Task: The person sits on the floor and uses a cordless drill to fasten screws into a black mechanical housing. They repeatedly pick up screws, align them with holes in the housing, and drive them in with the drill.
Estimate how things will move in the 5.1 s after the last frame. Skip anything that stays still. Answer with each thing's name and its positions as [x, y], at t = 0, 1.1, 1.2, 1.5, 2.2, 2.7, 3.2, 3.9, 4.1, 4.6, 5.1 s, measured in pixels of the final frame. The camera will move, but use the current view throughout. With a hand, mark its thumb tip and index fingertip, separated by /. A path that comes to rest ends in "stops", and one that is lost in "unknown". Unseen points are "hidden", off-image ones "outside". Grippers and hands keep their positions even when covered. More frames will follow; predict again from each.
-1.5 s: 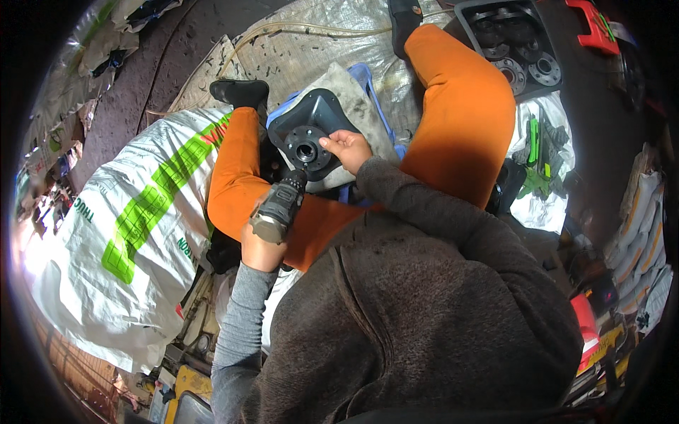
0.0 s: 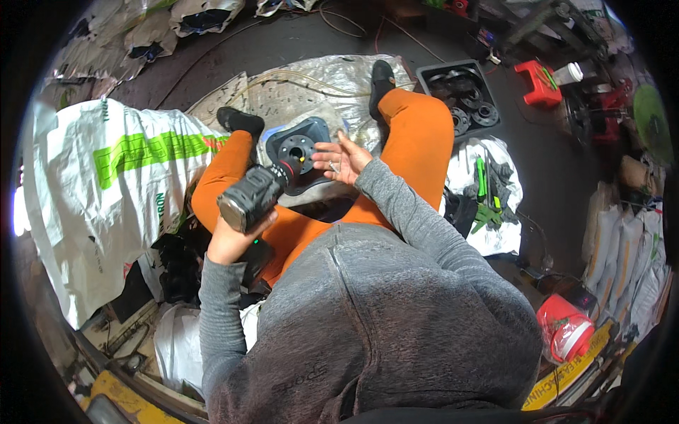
cordless drill: [255, 196] [250, 204] [250, 204] [248, 214] [254, 201] [264, 193] [269, 204] [282, 222] [301, 242] [278, 243] [278, 243]
black horn-shaped housing with flange: [297, 148] [297, 148] [297, 148] [297, 148] [301, 155] [295, 154] [297, 153] [297, 152] [306, 153] [202, 273] hidden
few small silver screws: [334, 167] [327, 177] [327, 177] [326, 179] hidden hidden hidden hidden hidden hidden hidden
left hand: [276, 216]/[268, 190] [269, 226]/[262, 213] [268, 227]/[262, 213] [264, 232]/[263, 211] [271, 216]/[269, 199] [282, 200]/[280, 182] [285, 196]/[290, 179] [291, 237]/[284, 202] [294, 268]/[277, 227] [195, 289]/[191, 287] [49, 256]/[41, 243]
right hand: [340, 132]/[317, 146] [319, 160]/[310, 159] [316, 162]/[308, 161] [314, 169]/[305, 169] [331, 149]/[326, 155] [300, 147]/[310, 163] [297, 152]/[312, 165] [302, 144]/[311, 153] [315, 133]/[316, 138] [255, 154]/[257, 169] [355, 87]/[347, 97]

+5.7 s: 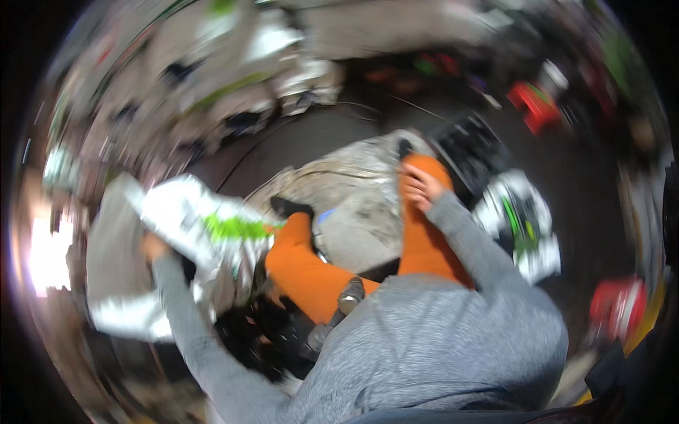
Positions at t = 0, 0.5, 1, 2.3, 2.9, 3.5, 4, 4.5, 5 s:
cordless drill: [345, 302] [345, 302] [345, 302] [351, 302] [320, 297] [329, 290] [318, 294] [314, 282] [304, 254]
black horn-shaped housing: [184, 267] [266, 242] [341, 219] [353, 231] stops
few small silver screws: hidden hidden hidden hidden [389, 241] [378, 253] [366, 258] hidden hidden
left hand: [156, 227]/[150, 222] [136, 212]/[124, 191] [364, 236]/[372, 211] [350, 317]/[339, 286] [337, 310]/[321, 284] [347, 300]/[336, 283] [336, 305]/[325, 287] [333, 289]/[323, 274] [321, 262]/[313, 252]
right hand: [411, 165]/[404, 171] [473, 167]/[471, 168] [464, 141]/[471, 151] [362, 225]/[367, 226] [380, 220]/[372, 229] [365, 224]/[351, 240] [365, 249]/[359, 253] [365, 236]/[363, 243] [351, 225]/[358, 226]

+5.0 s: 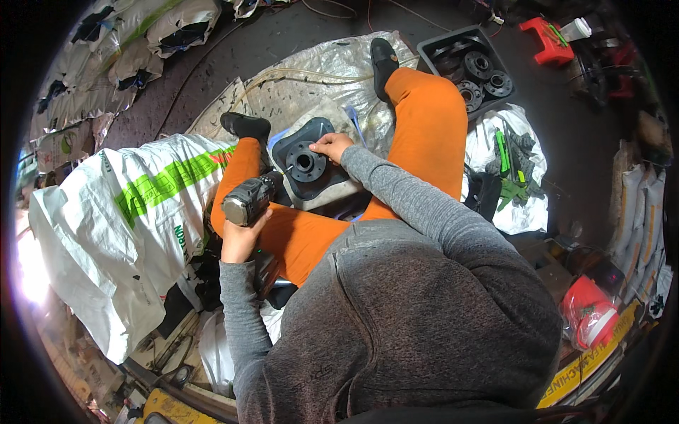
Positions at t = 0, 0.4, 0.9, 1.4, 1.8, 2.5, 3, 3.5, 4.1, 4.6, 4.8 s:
cordless drill: [250, 198] [246, 187] [242, 179] [252, 174] [259, 180] [303, 245] [323, 252] [323, 252] [280, 259] [289, 252] [284, 252]
round black flange with holes: [304, 161] [294, 163] [292, 164] [300, 163] [302, 168] [306, 155] [310, 153] [312, 150] [303, 160] stops
few small silver screws: hidden hidden hidden hidden hidden hidden hidden hidden [340, 174] [330, 188] [327, 188]
left hand: [268, 213]/[259, 198] [265, 205]/[255, 193] [260, 194]/[252, 193] [267, 191]/[259, 179] [273, 192]/[267, 174] [306, 264]/[290, 234] [312, 177]/[306, 169] [273, 203]/[260, 188] [299, 276]/[282, 251] [310, 268]/[290, 239] [306, 270]/[284, 240]
right hand: [308, 149]/[318, 148] [307, 154]/[311, 153] [302, 155]/[307, 156] [312, 157]/[318, 155] [313, 162]/[320, 162] [320, 147]/[326, 139] [321, 158]/[322, 133] [334, 149]/[339, 126] [334, 173]/[326, 150] [327, 181]/[315, 163] [323, 183]/[313, 165]

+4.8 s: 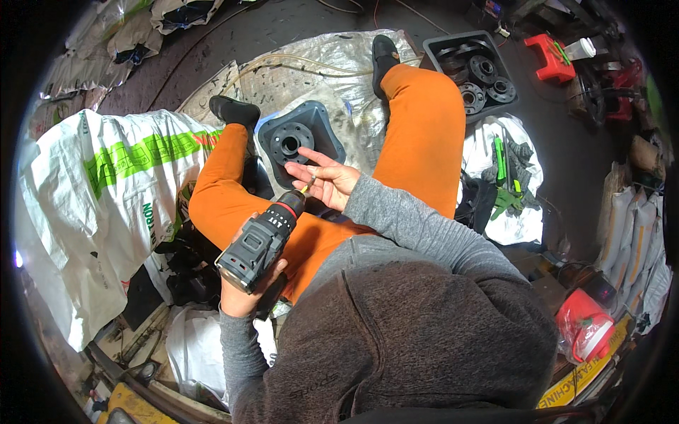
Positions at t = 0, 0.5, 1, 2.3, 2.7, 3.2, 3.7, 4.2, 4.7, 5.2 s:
cordless drill: [260, 244] [268, 253] [235, 206] [243, 195] [263, 250] [264, 249] stops
left hand: [283, 265]/[261, 228] [280, 265]/[261, 222] [254, 222]/[246, 206] [253, 214]/[253, 190] [271, 263]/[265, 242] [277, 257]/[266, 238] [279, 262]/[267, 242] [280, 267]/[266, 247] [278, 266]/[265, 247] [282, 263]/[268, 242]
right hand: [311, 170]/[301, 151] [303, 175]/[302, 164] [308, 134]/[311, 131] [299, 151]/[307, 151] [378, 115]/[380, 102] [417, 152]/[425, 143] [421, 146]/[422, 142] [423, 146]/[427, 140] [419, 143]/[421, 139] [430, 143]/[433, 143]

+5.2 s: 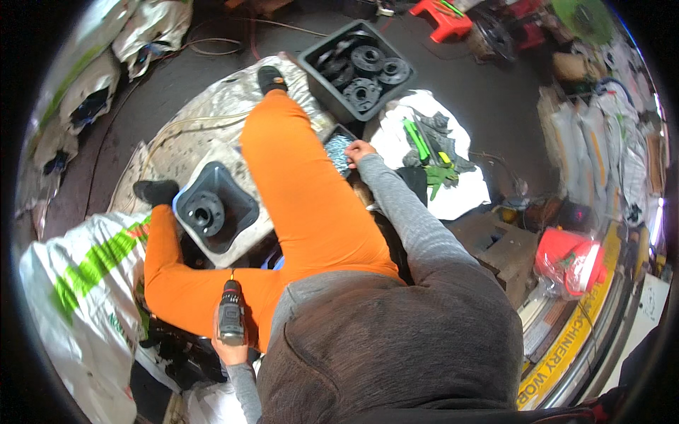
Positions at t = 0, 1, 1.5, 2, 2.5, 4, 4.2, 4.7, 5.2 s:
cordless drill: [230, 314] [206, 323] [213, 315] [190, 291] [189, 262] [231, 299] [227, 296] [225, 293] [230, 298]
handful of small silver screws: hidden [241, 238] [244, 245] hidden hidden [255, 224] [250, 226] [243, 225] [242, 227]
left hand: [245, 324]/[225, 310] [224, 335]/[199, 320] [222, 320]/[204, 302] [204, 302]/[193, 286] [193, 277]/[189, 250] [246, 312]/[234, 295] [244, 310]/[229, 291] [239, 302]/[223, 280] [239, 308]/[213, 279]
right hand: [343, 151]/[346, 150] [221, 219]/[217, 223] [224, 228]/[221, 233] [233, 222]/[236, 224] [226, 233]/[229, 234] [250, 221]/[236, 195] [244, 224]/[231, 196] [239, 221]/[234, 192] [236, 223]/[232, 197]

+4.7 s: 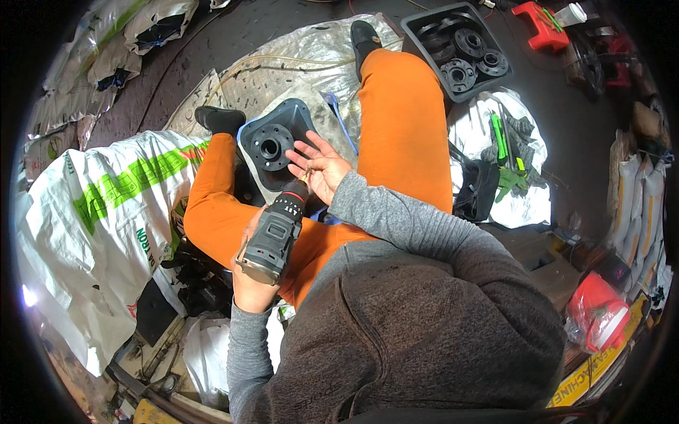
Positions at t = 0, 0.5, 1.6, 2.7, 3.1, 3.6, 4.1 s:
cordless drill: [274, 234] [278, 240] [230, 181] [227, 165] [286, 258] [281, 266] [281, 266]
black horn-shaped housing: [277, 142] [277, 142] [274, 139] [277, 137] [282, 138] [164, 252] hidden
round black flange with holes: [272, 147] [272, 147] [275, 155] [272, 157] [278, 142] [211, 243] hidden
left hand: [286, 247]/[278, 220] [286, 253]/[268, 216] [239, 192]/[235, 170] [242, 170]/[244, 147] [287, 280]/[277, 239] [189, 289]/[184, 282] [214, 296]/[208, 293]
right hand: [307, 165]/[309, 135] [304, 166]/[305, 139] [283, 140]/[281, 130] [282, 146]/[279, 136] [289, 125]/[286, 116] [256, 158]/[239, 133] [336, 114]/[360, 96]

